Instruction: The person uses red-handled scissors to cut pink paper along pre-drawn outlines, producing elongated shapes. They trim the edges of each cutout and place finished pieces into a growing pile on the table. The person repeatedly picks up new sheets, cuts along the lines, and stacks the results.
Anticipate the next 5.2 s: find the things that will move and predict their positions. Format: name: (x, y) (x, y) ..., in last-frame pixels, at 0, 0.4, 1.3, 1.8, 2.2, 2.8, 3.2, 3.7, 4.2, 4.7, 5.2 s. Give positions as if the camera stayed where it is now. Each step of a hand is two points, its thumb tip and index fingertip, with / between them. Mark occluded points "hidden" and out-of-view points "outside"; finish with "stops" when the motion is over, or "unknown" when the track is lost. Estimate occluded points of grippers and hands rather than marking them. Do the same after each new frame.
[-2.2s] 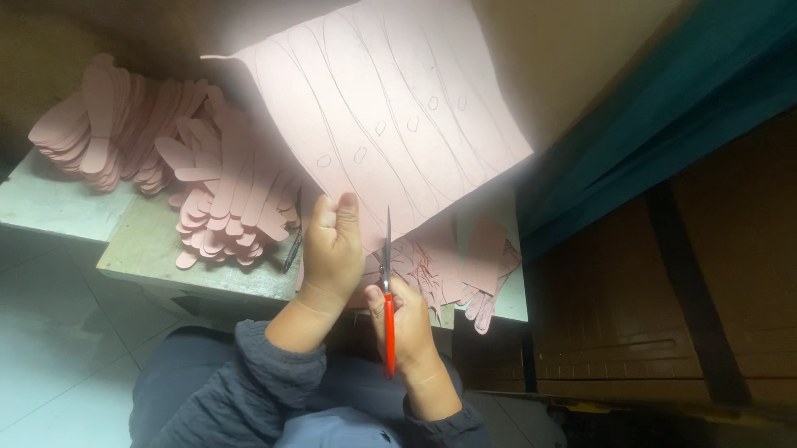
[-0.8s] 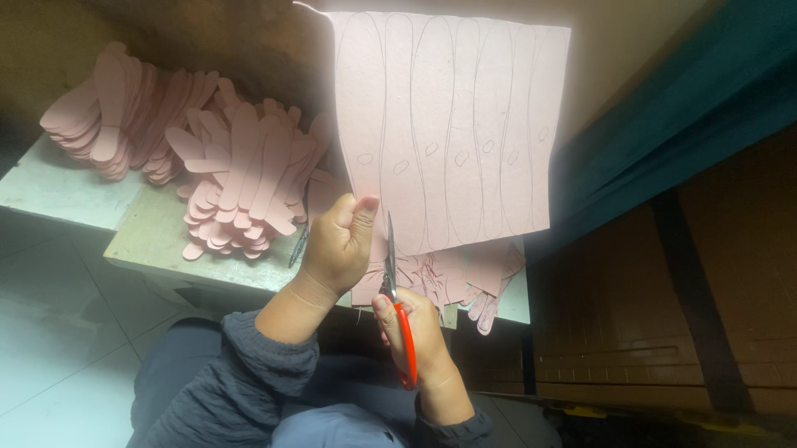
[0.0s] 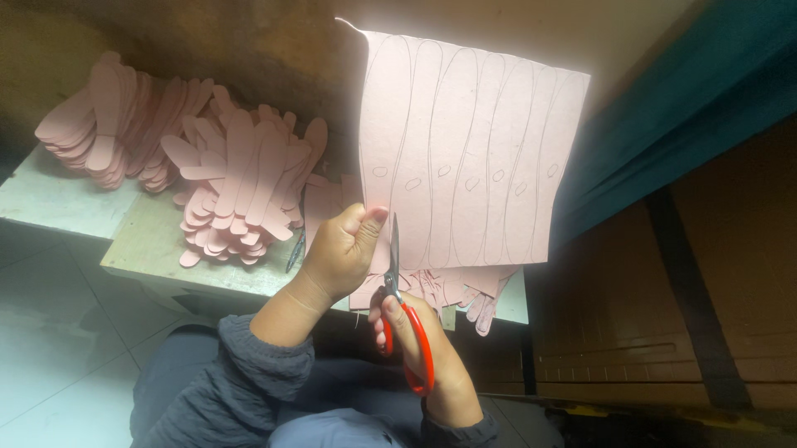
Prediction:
red-handled scissors: (395, 296) (390, 296) (372, 304) (358, 300) (366, 299) (387, 301) (394, 303) (394, 303) (390, 301) (384, 315) (373, 313)
pink paper sheet with drawn outlines: (466, 156) (451, 158) (419, 152) (408, 173) (432, 184) (447, 192) (451, 185) (444, 184) (435, 184) (413, 190) (411, 202)
left hand: (383, 213)/(377, 231) (374, 211)/(365, 234) (342, 186)/(334, 207) (341, 192)/(329, 220) (346, 194)/(343, 228) (373, 215)/(371, 238) (373, 219)/(371, 239) (372, 220)/(371, 241) (367, 216)/(364, 243) (327, 191)/(328, 215) (339, 199)/(328, 218)
right hand: (389, 298)/(376, 325) (376, 296)/(376, 325) (352, 304)/(363, 325) (364, 300)/(341, 331) (350, 300)/(346, 317) (366, 309)/(354, 327) (376, 314)/(371, 333) (374, 309)/(376, 331) (376, 311)/(380, 333) (370, 325)/(372, 339) (363, 332)/(351, 341)

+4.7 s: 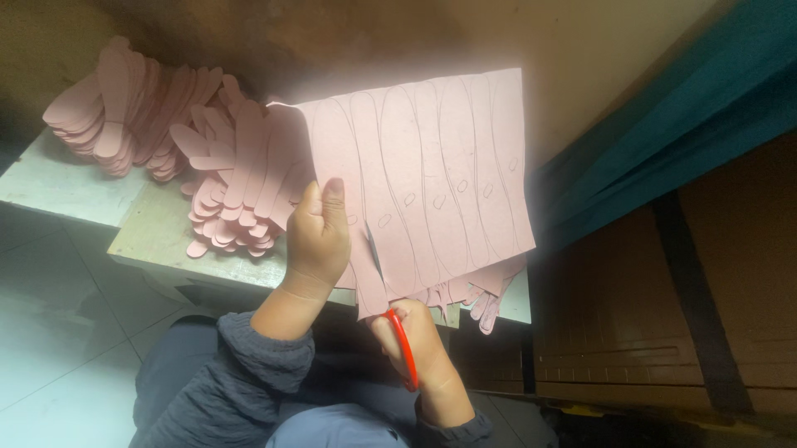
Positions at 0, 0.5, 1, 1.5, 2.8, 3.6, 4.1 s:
red-handled scissors: (390, 311) (381, 309) (377, 317) (385, 308) (392, 318) (397, 314) (421, 343)
pink paper sheet with drawn outlines: (423, 187) (421, 198) (422, 210) (430, 214) (437, 200) (440, 205) (444, 202)
left hand: (338, 185)/(337, 209) (350, 193)/(337, 212) (367, 205)/(355, 213) (360, 199)/(349, 224) (357, 203)/(352, 231) (365, 211)/(358, 228) (378, 223)/(379, 241)
right hand: (375, 320)/(377, 335) (371, 327)/(358, 336) (360, 334)/(363, 349) (383, 325)/(368, 325) (369, 317)/(368, 333) (373, 318)/(371, 330) (383, 312)/(369, 296)

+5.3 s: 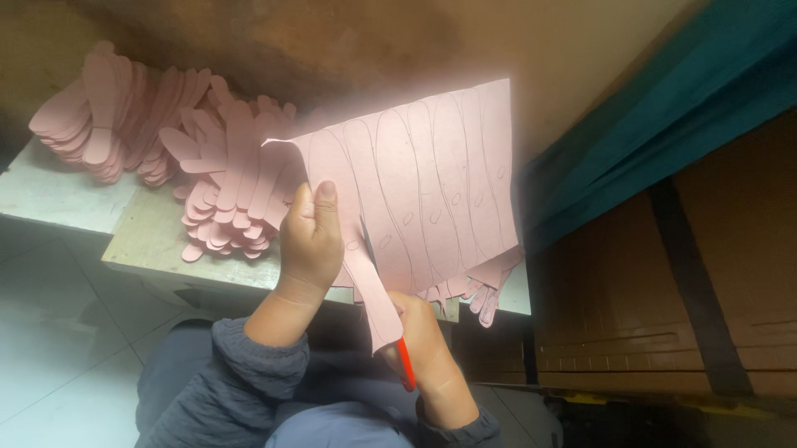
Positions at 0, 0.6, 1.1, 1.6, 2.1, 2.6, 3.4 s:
red-handled scissors: (402, 345) (426, 330) (415, 332) (399, 342) (390, 225) (386, 220) (401, 222)
pink paper sheet with drawn outlines: (417, 193) (412, 176) (405, 177) (403, 186) (432, 190) (429, 192) (451, 201)
left hand: (329, 185)/(328, 210) (339, 177)/(341, 201) (329, 175)/(333, 201) (327, 182)/(332, 205) (357, 204)/(354, 224) (358, 201)/(353, 224) (375, 214)/(368, 233)
right hand: (375, 321)/(370, 319) (380, 280)/(371, 294) (374, 286)/(371, 297) (367, 281)/(364, 298) (369, 280)/(369, 293) (376, 280)/(375, 294) (384, 275)/(377, 285)

